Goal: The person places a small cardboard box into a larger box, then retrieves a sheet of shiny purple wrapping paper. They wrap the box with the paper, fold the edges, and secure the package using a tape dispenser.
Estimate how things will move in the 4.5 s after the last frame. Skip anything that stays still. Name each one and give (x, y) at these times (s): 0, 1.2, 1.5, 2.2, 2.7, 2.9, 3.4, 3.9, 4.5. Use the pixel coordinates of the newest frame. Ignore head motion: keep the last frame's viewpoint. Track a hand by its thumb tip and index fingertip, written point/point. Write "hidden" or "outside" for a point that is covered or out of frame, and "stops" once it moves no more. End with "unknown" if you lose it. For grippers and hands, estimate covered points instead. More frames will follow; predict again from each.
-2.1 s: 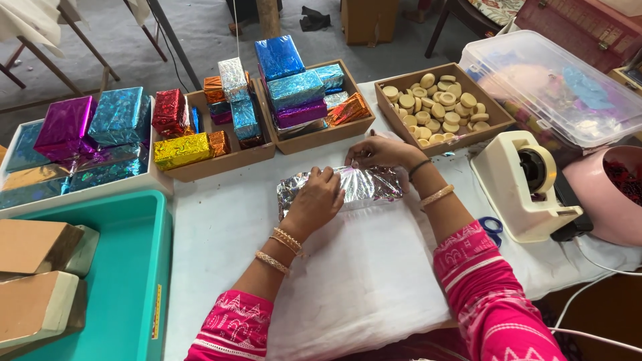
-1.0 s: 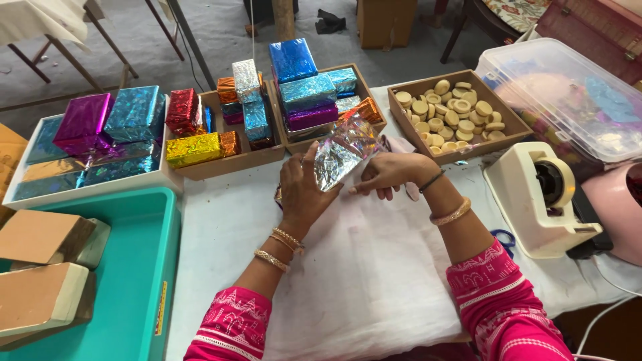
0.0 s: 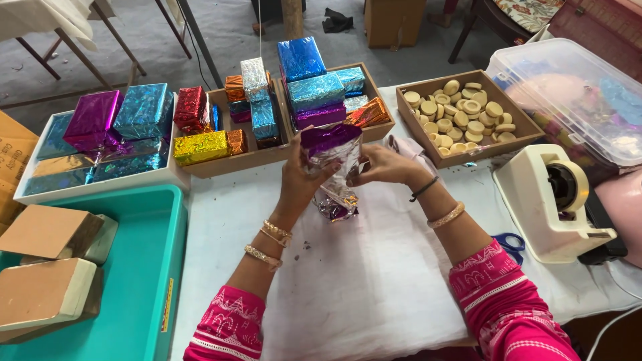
small box wrapped in silver and purple foil: (334, 170) (335, 181) stops
left hand: (340, 164)/(313, 127) (341, 162)/(312, 129) (336, 163)/(310, 128) (340, 160)/(321, 134) (335, 159)/(329, 139) (334, 157)/(328, 139) (331, 155)/(325, 140) (328, 151)/(324, 141) (323, 151)/(320, 129)
right hand: (350, 183)/(344, 161) (328, 166)/(333, 149) (321, 170)/(326, 158) (345, 164)/(353, 133) (347, 168)/(348, 134) (349, 161)/(347, 134) (339, 165)/(344, 139) (340, 170)/(335, 148) (339, 173)/(336, 157)

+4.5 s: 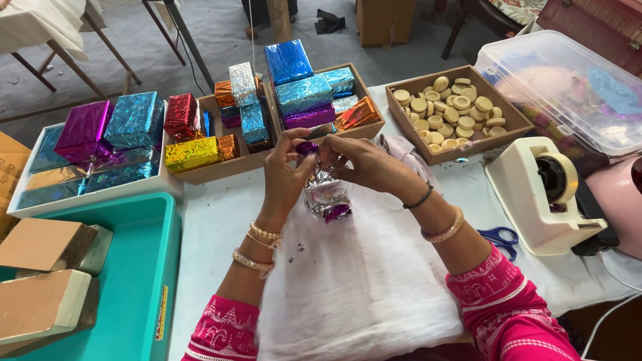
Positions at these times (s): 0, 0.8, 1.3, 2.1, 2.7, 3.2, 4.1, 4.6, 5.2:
left hand: (314, 153)/(309, 132) (310, 147)/(308, 137) (319, 181)/(306, 174) (335, 192)/(332, 172) (341, 198)/(334, 170) (340, 201)/(334, 173) (339, 203)/(332, 172) (303, 162)/(303, 147) (317, 161)/(314, 158)
right hand: (330, 175)/(326, 159) (333, 178)/(332, 160) (331, 176)/(323, 158) (332, 175)/(317, 149) (328, 142)/(325, 133) (321, 153)/(324, 147) (329, 162)/(335, 140) (327, 169)/(329, 139) (326, 169)/(332, 152)

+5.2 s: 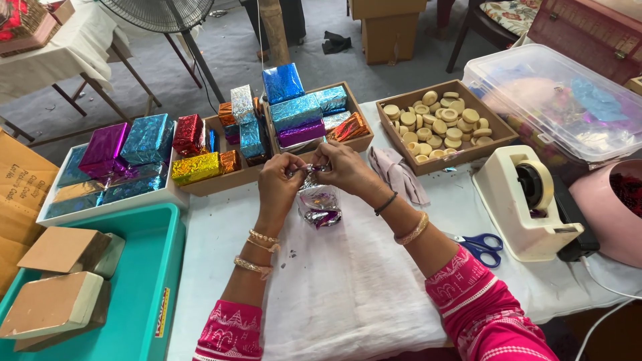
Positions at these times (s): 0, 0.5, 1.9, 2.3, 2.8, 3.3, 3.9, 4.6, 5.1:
left hand: (305, 169)/(302, 167) (308, 172)/(308, 166) (305, 169)/(308, 167) (309, 174)/(307, 167) (307, 172)/(307, 165) (306, 184)/(306, 180) (299, 182)/(302, 178) (311, 204)/(317, 171) (308, 205)/(314, 173)
right hand: (313, 176)/(319, 161) (319, 174)/(322, 161) (320, 167)/(319, 163) (315, 172)/(321, 156) (317, 170)/(321, 164) (321, 177)/(322, 172) (326, 184)/(323, 179) (325, 182)/(326, 178) (386, 156)/(387, 152)

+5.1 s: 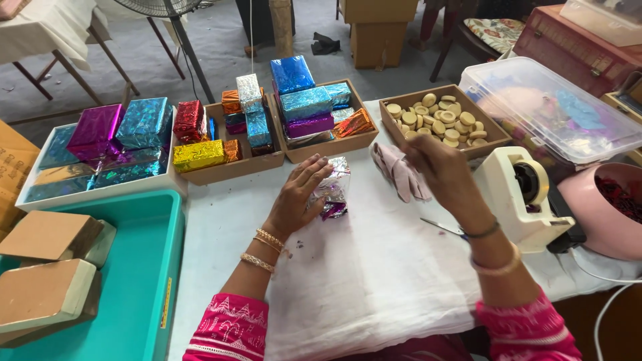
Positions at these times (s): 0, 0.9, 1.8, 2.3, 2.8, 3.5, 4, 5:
strip of clear tape: hidden hidden (551, 204) (554, 229) (539, 239) (338, 168) (324, 163) (327, 164)
right hand: (408, 151)/(408, 148) (557, 210)/(563, 218) (563, 214)/(567, 216) (542, 233)/(543, 237) (539, 241)/(540, 244) (347, 166)/(356, 164) (323, 162)/(333, 157) (329, 160)/(336, 152)

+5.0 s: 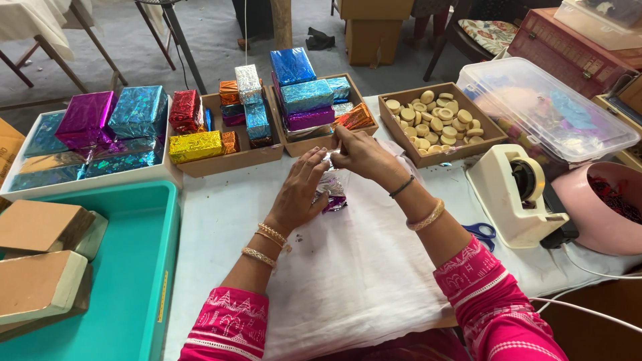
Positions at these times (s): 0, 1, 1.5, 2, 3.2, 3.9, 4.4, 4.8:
small box wrapped in silver and purple foil: (330, 183) (330, 181) (332, 180) (319, 176) (323, 154) (322, 164) stops
left hand: (327, 192)/(329, 161) (328, 188)/(331, 153) (327, 185)/(325, 152) (319, 175)/(301, 154) (313, 183)/(299, 167) (323, 183)/(299, 155) (325, 159)/(317, 125) (329, 160)/(322, 128)
right hand: (332, 154)/(338, 146) (339, 163)/(338, 148) (342, 162)/(341, 147) (352, 150)/(345, 145) (334, 157)/(336, 121) (331, 152)/(326, 131) (343, 120)/(346, 113) (345, 141)/(339, 130)

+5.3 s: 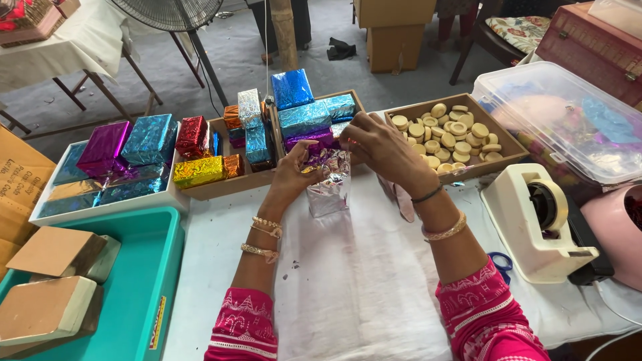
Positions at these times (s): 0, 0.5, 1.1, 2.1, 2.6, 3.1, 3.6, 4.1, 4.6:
left hand: (332, 175)/(321, 145) (330, 170)/(324, 148) (331, 170)/(324, 147) (333, 165)/(328, 145) (310, 149)/(307, 137) (308, 145)/(300, 127) (315, 160)/(306, 166) (324, 176)/(316, 183) (331, 193)/(325, 172)
right hand: (347, 149)/(344, 140) (341, 150)/(340, 139) (349, 151)/(347, 143) (340, 137)/(344, 130) (328, 173)/(315, 167) (328, 172)/(319, 167) (325, 172)/(319, 166) (328, 174)/(323, 168) (336, 148)/(335, 143)

